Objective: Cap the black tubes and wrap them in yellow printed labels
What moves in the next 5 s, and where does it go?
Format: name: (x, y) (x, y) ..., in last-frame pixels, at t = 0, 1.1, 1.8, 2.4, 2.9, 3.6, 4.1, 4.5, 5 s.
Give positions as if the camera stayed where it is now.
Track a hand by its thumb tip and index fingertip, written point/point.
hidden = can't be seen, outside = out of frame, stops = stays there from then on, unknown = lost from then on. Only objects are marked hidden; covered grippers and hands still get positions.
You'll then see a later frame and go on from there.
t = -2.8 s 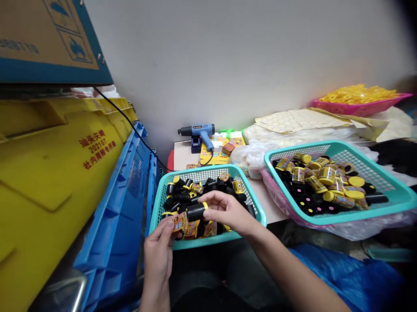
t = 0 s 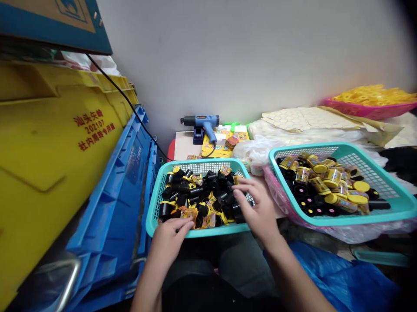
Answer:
black tube with yellow cap: hidden (204, 195) (200, 213) (200, 228) (202, 225) (207, 236) (209, 234) (334, 176) hidden
yellow printed label sleeve: (188, 215) (180, 215) (193, 216) (196, 229) (200, 227) (204, 237) (205, 235) (331, 174) hidden
left hand: (192, 222)/(194, 220) (172, 213)/(171, 210) (187, 214)/(187, 207) (201, 233)/(201, 221) (197, 236)/(201, 216) (201, 238)/(205, 228) (214, 241)/(214, 232) (195, 219)/(196, 217) (189, 220)/(195, 213)
right hand: (235, 192)/(231, 193) (202, 205)/(197, 193) (203, 227)/(198, 206) (212, 222)/(194, 216) (214, 216)/(197, 214) (221, 232)/(202, 220) (222, 230)/(206, 216) (316, 194)/(320, 177) (225, 197)/(218, 199)

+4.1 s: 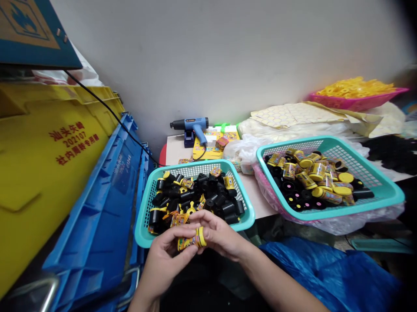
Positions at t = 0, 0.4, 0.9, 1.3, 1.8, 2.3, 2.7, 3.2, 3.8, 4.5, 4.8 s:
black tube with yellow cap: (193, 239) (308, 173) hidden hidden hidden hidden hidden hidden hidden hidden hidden
yellow printed label sleeve: (189, 241) (305, 170) hidden hidden hidden hidden hidden hidden hidden hidden hidden
black tube with yellow cap: hidden hidden hidden hidden hidden (191, 178) (194, 206) (192, 219) (198, 223) (373, 185) (373, 185)
yellow printed label sleeve: hidden hidden (182, 217) (187, 221) (179, 213) (175, 216) (178, 218) (189, 221) (196, 224) (371, 181) (371, 181)
left hand: (199, 245)/(199, 237) (183, 224)/(185, 222) (176, 226)/(181, 219) (172, 228)/(169, 211) (161, 216)/(157, 205) (152, 221)/(154, 216) (166, 217)/(169, 213) (193, 221)/(191, 214) (202, 233)/(201, 217) (169, 219)/(172, 217) (179, 222)/(184, 214)
right hand: (205, 234)/(192, 221) (293, 191)/(297, 174) (208, 201)/(204, 203) (180, 220)/(177, 206) (179, 185)/(177, 184) (182, 185)/(179, 178) (191, 217)/(192, 203) (203, 232)/(200, 213) (209, 223)/(199, 214) (228, 188)/(226, 184) (177, 221)/(180, 207)

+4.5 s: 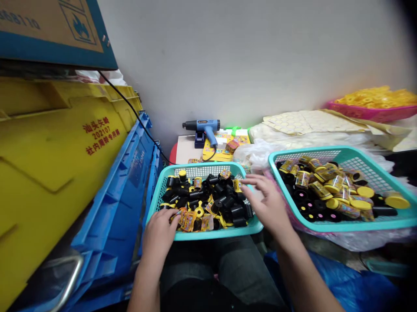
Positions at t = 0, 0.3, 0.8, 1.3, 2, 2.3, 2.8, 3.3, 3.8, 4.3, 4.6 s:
black tube with yellow cap: (182, 176) (182, 176) (182, 176) (183, 175) (193, 208) (201, 211) (201, 219) (224, 199) hidden hidden hidden
yellow printed label sleeve: hidden hidden (184, 215) (172, 212) (179, 212) (197, 212) (209, 219) (230, 199) hidden hidden hidden
yellow printed label sleeve: hidden hidden hidden hidden hidden hidden hidden hidden (194, 217) (191, 219) (188, 207)
left hand: (178, 215)/(180, 213) (189, 218)/(195, 210) (186, 216)/(177, 200) (168, 210)/(168, 208) (174, 207)/(174, 208) (193, 215)/(192, 214) (217, 223)/(210, 212) (204, 219)/(201, 200) (196, 224)/(199, 228) (187, 218)/(190, 217) (186, 223)/(185, 213)
right hand: (241, 189)/(239, 185) (189, 216)/(191, 204) (186, 216)/(188, 203) (183, 178)/(177, 176) (197, 214)/(196, 203) (210, 214)/(205, 207) (224, 220)/(212, 207) (250, 207)/(244, 190) (252, 186)/(251, 180) (209, 197)/(206, 201) (190, 206)/(194, 195)

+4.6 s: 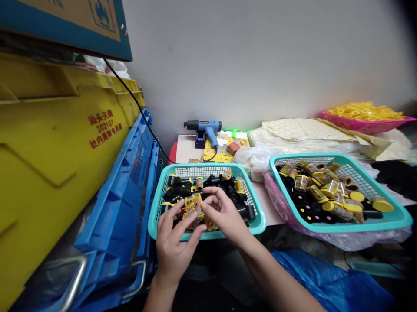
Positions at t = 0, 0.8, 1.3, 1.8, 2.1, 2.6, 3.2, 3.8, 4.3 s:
black tube with yellow cap: hidden hidden (182, 201) (196, 212) (202, 215) (261, 216) (322, 216) stops
yellow printed label sleeve: (194, 207) (166, 211) (168, 211) (193, 214) (197, 218) (259, 217) (322, 216) stops
yellow printed label sleeve: hidden hidden hidden hidden hidden (196, 220) (198, 205) (181, 211) (170, 210)
left hand: (194, 223)/(194, 213) (159, 214)/(157, 210) (170, 211)/(166, 209) (201, 216)/(193, 205) (215, 220)/(208, 209) (201, 223)/(201, 228) (199, 220)/(200, 208) (178, 213)/(175, 210) (162, 213)/(161, 211)
right hand: (199, 205)/(201, 194) (168, 185)/(167, 177) (199, 200)/(198, 195) (214, 211)/(208, 203) (222, 209)/(206, 202) (301, 174)/(309, 167) (202, 204)/(203, 195) (173, 184)/(177, 181) (174, 183)/(174, 178)

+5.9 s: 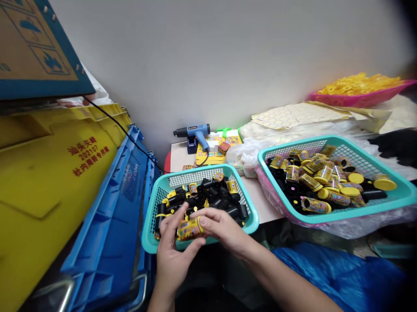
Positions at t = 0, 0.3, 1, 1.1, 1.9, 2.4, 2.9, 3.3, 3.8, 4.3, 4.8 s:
black tube with yellow cap: (192, 228) (310, 178) hidden hidden hidden hidden hidden hidden hidden hidden hidden
yellow printed label sleeve: (190, 229) (308, 177) hidden hidden hidden hidden hidden hidden hidden hidden hidden
black tube with yellow cap: hidden hidden hidden hidden hidden (181, 196) (199, 216) (202, 222) (199, 227) (215, 279) (256, 234)
yellow printed label sleeve: hidden (183, 225) (188, 221) (188, 220) (161, 225) (169, 222) (189, 224) (199, 224) (196, 229) (216, 281) (255, 233)
left hand: (195, 232)/(184, 209) (188, 230)/(191, 229) (180, 231)/(185, 226) (180, 231)/(183, 225) (147, 226)/(150, 223) (155, 222)/(160, 219) (177, 221)/(181, 215) (193, 219)/(197, 214) (205, 232)/(201, 218) (203, 206)/(206, 202) (194, 242)/(197, 239)
right hand: (203, 215)/(194, 216) (283, 174)/(296, 158) (185, 210)/(187, 204) (184, 211)/(187, 202) unknown

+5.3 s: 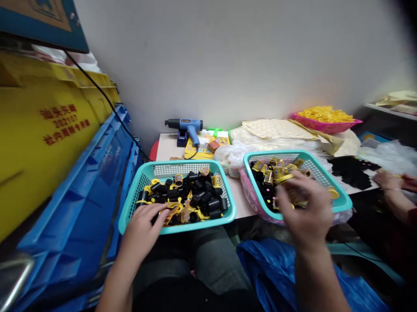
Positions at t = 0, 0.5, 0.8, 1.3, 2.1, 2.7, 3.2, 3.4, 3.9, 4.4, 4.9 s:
yellow printed label sleeve: hidden hidden (172, 214) (173, 200) (141, 208) (128, 210) (144, 210) (122, 210) (122, 215) (147, 213) (156, 216)
black tube: hidden hidden hidden hidden hidden hidden (165, 197) (175, 175) hidden hidden hidden
black tube with yellow cap: hidden hidden hidden hidden hidden hidden hidden hidden (149, 198) (162, 208) (161, 215)
left hand: (169, 211)/(169, 209) (169, 217)/(176, 217) (169, 219)/(176, 217) (164, 206)/(156, 195) (140, 212)/(129, 198) (119, 213)/(120, 209) (134, 210)/(134, 207) (113, 209)/(115, 209) (113, 213)/(116, 212) (140, 210)/(143, 207) (164, 217)/(161, 208)
right hand: (278, 191)/(284, 178) (171, 205)/(173, 206) (173, 209)/(175, 212) (175, 192)/(173, 204) (143, 209)/(146, 204) (147, 197)/(143, 193) (169, 195)/(168, 189) (169, 187)/(170, 172) (144, 208)/(144, 197) (166, 209)/(166, 201) (170, 211)/(164, 205)

